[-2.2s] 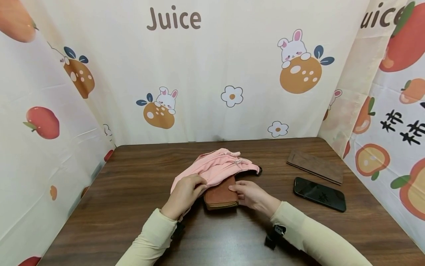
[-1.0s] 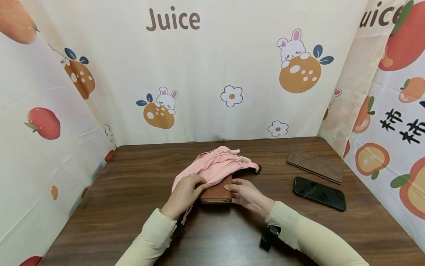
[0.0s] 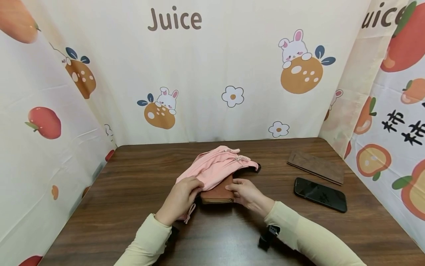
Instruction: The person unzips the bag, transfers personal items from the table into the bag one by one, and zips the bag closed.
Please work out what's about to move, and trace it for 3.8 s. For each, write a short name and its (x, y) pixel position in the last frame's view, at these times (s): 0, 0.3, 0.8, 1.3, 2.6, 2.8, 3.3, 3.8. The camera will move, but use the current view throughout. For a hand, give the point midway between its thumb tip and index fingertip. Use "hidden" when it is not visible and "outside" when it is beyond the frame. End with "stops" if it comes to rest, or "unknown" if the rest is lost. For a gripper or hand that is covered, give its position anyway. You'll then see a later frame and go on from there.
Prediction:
left hand: (203, 190) (205, 191) (205, 193) (201, 191) (204, 191) (203, 195) (194, 196) (196, 197)

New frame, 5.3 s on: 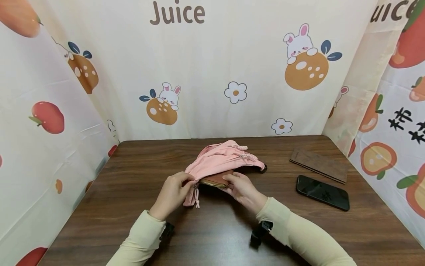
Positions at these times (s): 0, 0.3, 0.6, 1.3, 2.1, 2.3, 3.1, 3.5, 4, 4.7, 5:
left hand: (195, 184) (198, 185) (200, 185) (200, 186) (207, 186) (204, 185) (207, 190) (208, 193) (205, 193) stops
right hand: (224, 176) (222, 177) (219, 179) (219, 182) (211, 182) (214, 185) (208, 187) (207, 190) (204, 192) (200, 204) (198, 210)

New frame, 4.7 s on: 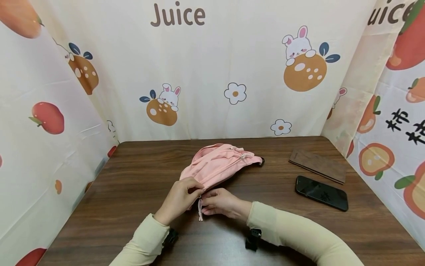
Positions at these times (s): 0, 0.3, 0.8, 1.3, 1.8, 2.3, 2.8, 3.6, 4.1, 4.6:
left hand: (203, 191) (203, 192) (203, 195) (201, 200) (196, 203) (192, 203) (190, 204) (184, 204) (192, 203) (191, 202)
right hand: (199, 205) (198, 210) (205, 211) (207, 208) (207, 209) (214, 207) (216, 202) (223, 195) (219, 198) (224, 195)

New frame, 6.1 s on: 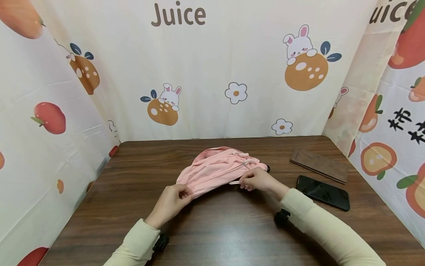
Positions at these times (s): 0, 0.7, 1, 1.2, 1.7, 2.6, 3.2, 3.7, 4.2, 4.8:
left hand: (191, 199) (190, 201) (190, 201) (190, 201) (190, 204) (191, 204) (191, 204) (215, 195) (242, 176) (251, 174)
right hand: (241, 184) (252, 182) (260, 179) (262, 179) (263, 182) (262, 175) (254, 176) stops

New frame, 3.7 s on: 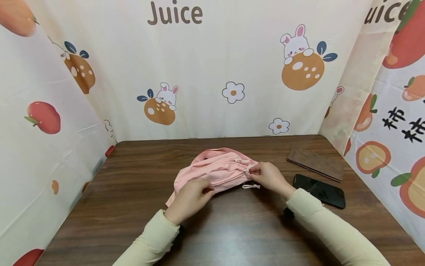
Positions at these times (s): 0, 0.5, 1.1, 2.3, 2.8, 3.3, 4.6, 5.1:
left hand: (213, 194) (240, 176) (248, 174) (247, 170) (247, 170) (248, 169) (230, 173) (225, 179)

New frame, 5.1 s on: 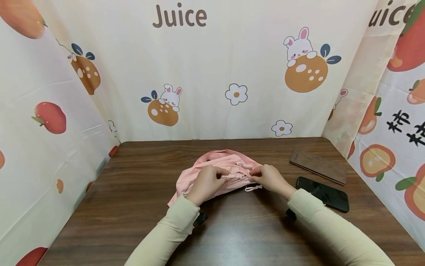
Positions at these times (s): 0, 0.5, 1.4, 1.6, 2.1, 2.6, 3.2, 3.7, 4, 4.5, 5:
left hand: (228, 180) (221, 181) (206, 188) (201, 190) (189, 195) (174, 201) (161, 207) (161, 211) (165, 212) (170, 208) (190, 188)

